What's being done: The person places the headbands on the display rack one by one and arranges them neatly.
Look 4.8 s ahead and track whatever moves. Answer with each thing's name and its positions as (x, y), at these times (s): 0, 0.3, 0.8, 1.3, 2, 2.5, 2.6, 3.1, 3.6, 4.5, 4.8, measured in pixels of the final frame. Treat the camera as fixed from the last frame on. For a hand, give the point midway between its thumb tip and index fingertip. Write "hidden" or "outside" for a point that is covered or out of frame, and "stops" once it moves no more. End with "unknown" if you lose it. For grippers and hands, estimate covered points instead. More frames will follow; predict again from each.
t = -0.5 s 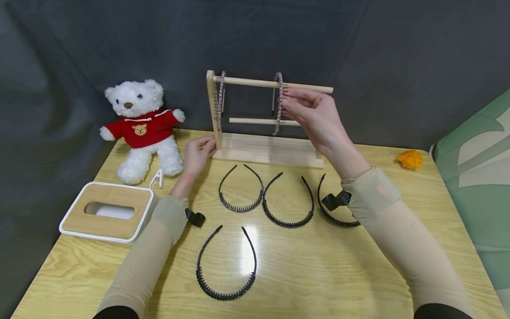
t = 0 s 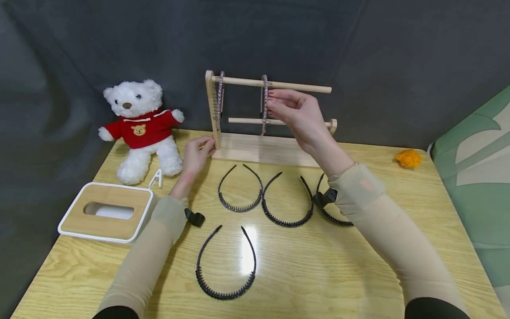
pink toothed headband: (265, 100) (256, 98) (245, 99) (239, 99) (233, 99) stops
right hand: (274, 98) (264, 95) (254, 93) (247, 91) (241, 89) (240, 90) (240, 90) (243, 88) (256, 93) (236, 185) (232, 213)

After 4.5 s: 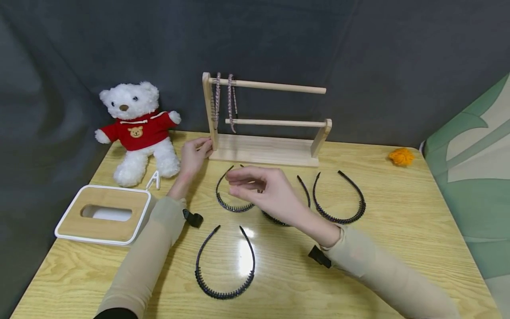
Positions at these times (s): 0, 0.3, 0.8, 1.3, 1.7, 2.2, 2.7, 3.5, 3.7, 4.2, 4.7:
dark navy toothed headband: (225, 295) (225, 295) (225, 295) (225, 295) (225, 295) (225, 296) (223, 299) (221, 300) (220, 298) (220, 288) (221, 272)
right hand: (234, 184) (231, 213) (228, 258) (232, 285) (239, 293) (243, 299) (247, 292) (243, 295) (241, 294) (239, 284) (241, 276)

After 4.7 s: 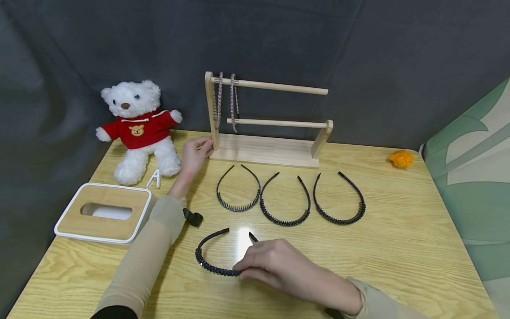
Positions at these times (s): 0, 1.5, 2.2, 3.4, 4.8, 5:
dark navy toothed headband: (222, 271) (255, 195) (274, 175) (318, 149) (345, 131) (348, 129)
right hand: (242, 275) (272, 213) (288, 192) (329, 164) (354, 141) (357, 138)

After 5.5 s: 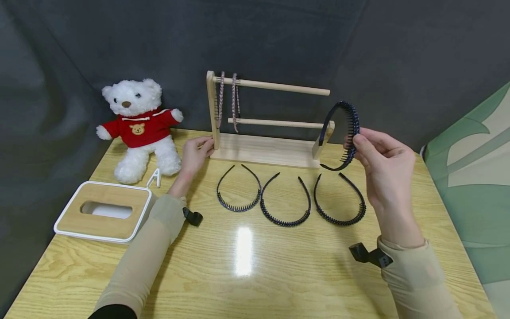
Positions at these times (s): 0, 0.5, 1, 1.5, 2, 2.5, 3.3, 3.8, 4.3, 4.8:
dark navy toothed headband: (353, 123) (356, 115) (358, 110) (357, 106) (355, 100) (349, 96) (335, 94) (326, 94) (314, 95) (305, 94)
right hand: (361, 133) (364, 124) (366, 117) (365, 113) (362, 104) (356, 98) (341, 96) (331, 96) (319, 96) (309, 95)

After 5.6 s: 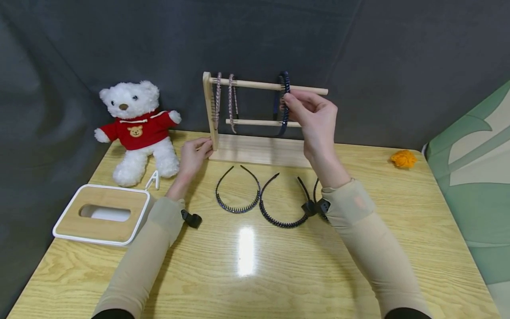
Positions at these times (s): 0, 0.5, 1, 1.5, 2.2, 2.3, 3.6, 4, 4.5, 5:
dark navy toothed headband: (286, 94) (274, 93) (265, 93) (256, 93) (250, 94) (250, 94) (254, 97) stops
right hand: (292, 94) (280, 91) (269, 91) (261, 88) (254, 87) (253, 87) (264, 88) (280, 91) (299, 102) (311, 119)

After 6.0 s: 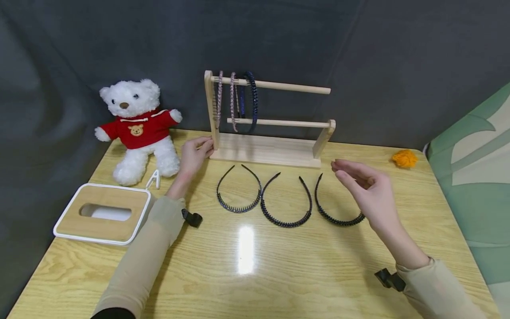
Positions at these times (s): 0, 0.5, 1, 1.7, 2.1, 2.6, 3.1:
right hand: (341, 167) (345, 186) (348, 201) (346, 219) (344, 224) stops

